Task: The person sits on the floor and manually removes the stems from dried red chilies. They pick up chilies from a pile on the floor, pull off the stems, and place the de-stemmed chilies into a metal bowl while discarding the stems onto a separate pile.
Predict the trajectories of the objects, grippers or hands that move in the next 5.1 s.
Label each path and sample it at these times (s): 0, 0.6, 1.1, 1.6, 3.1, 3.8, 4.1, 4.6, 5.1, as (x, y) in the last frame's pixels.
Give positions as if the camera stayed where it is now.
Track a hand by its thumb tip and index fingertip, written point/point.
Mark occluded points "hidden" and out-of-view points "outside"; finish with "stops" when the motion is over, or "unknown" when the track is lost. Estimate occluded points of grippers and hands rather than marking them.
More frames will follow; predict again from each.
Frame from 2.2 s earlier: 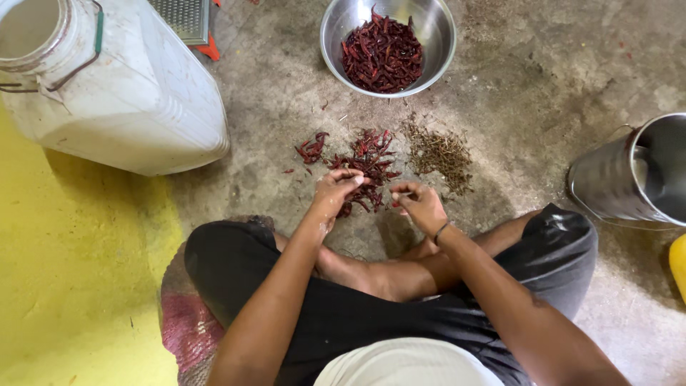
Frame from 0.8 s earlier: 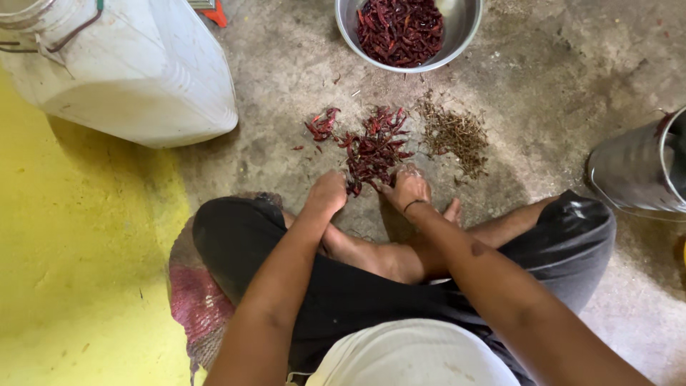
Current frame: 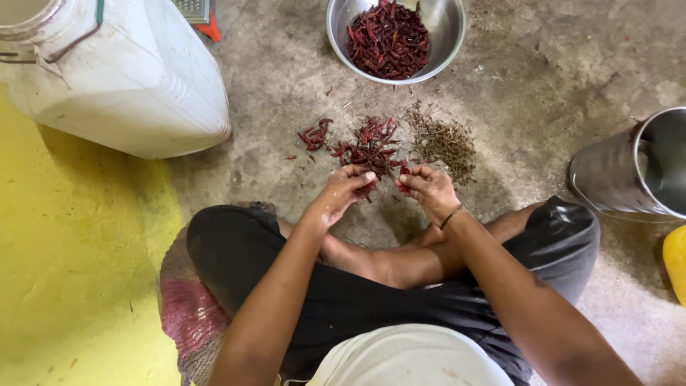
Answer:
handful of dark red dried chilies: (366, 188) (389, 180) (391, 181) (398, 186) (408, 179) (402, 187) (402, 189) (392, 183) (400, 185)
left hand: (370, 175)/(370, 173) (392, 175)/(392, 173) (394, 176)/(394, 172) (395, 175)/(400, 173) (401, 175)/(403, 167) (405, 193)/(403, 194) (401, 195)/(395, 187) (395, 187)/(393, 174) (399, 198)/(401, 185)
right hand: (405, 177)/(406, 174) (405, 187)/(400, 181) (430, 174)/(425, 168) (438, 149)/(433, 144) (425, 174)/(421, 172) (414, 183)/(408, 177) (415, 192)/(411, 190) (416, 185)/(410, 169) (420, 181)/(415, 176)

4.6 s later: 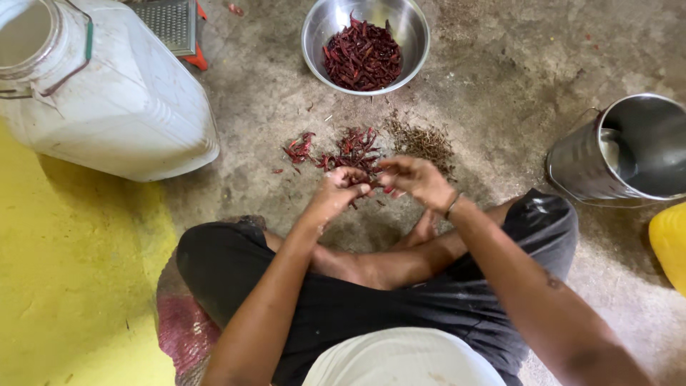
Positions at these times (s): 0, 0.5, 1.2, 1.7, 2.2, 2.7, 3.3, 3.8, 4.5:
handful of dark red dried chilies: (364, 182) (369, 182) (341, 192) (351, 189) (367, 196) (379, 197) (366, 192) (368, 190) hidden
left hand: (368, 186)/(366, 175) (370, 195)/(373, 184) (332, 177)/(347, 175) (355, 187)/(351, 165) (373, 192)/(374, 172) (384, 193)/(382, 174) (359, 176)/(365, 162) (347, 165)/(349, 153) (334, 165)/(336, 156)
right hand: (386, 182)/(381, 167) (389, 177)/(385, 174) (385, 119)/(382, 114) (357, 177)/(353, 170) (372, 185)/(366, 185) (395, 171)/(392, 169) (373, 193)/(372, 189) (380, 176)/(375, 176) (361, 198)/(368, 194)

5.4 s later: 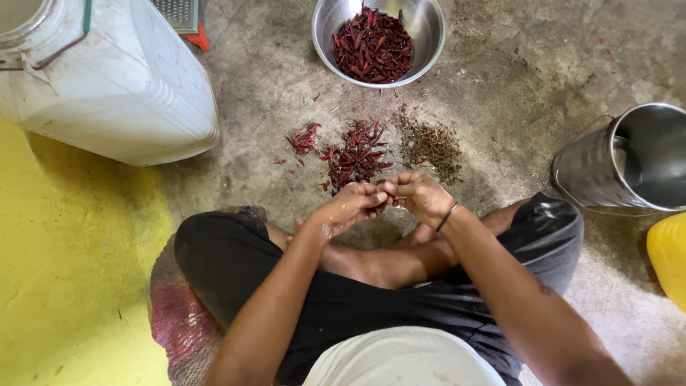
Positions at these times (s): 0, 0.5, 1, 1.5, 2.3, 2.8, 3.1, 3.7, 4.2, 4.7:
small bunch of red dried chilies: (304, 139) (304, 139) (304, 139) (310, 130) (326, 126) (319, 127) (321, 128) (317, 127) (323, 128) (328, 135)
left hand: (386, 195)/(391, 201) (354, 198)/(359, 192) (302, 141)/(307, 143) (306, 134)/(311, 136) (332, 128)/(337, 122) (330, 125)/(334, 125) (339, 133)/(342, 136) (332, 131)/(335, 132) (337, 135)/(337, 135) (341, 143)/(346, 145)
right hand: (388, 184)/(385, 190) (392, 174)/(390, 177) (362, 135)/(357, 125) (336, 129)/(330, 123) (349, 126)/(348, 123) (340, 130)/(339, 128) (338, 118)/(335, 121) (338, 124)/(341, 125) (346, 122)/(341, 123) (346, 129)/(347, 129)

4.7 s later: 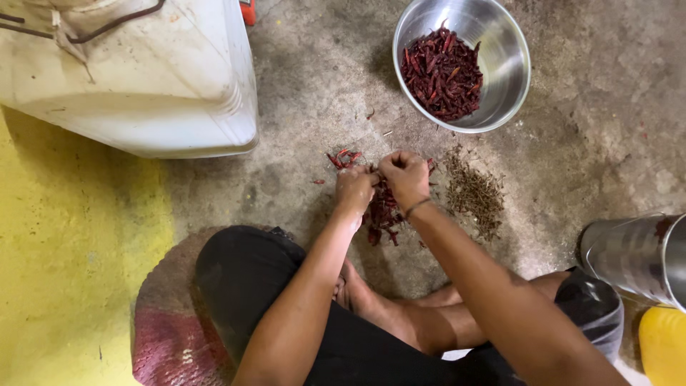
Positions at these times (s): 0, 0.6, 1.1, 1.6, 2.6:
small bunch of red dried chilies: (374, 175) (330, 153) (340, 157) (371, 168) (431, 229)
left hand: (374, 177)/(379, 181) (323, 140)/(327, 135) (326, 143)/(331, 140) (368, 158)/(373, 152) (429, 226)/(427, 219)
right hand: (384, 163)/(384, 163) (364, 155)/(347, 137) (354, 158)/(358, 151) (377, 165)/(374, 164) (438, 219)/(433, 218)

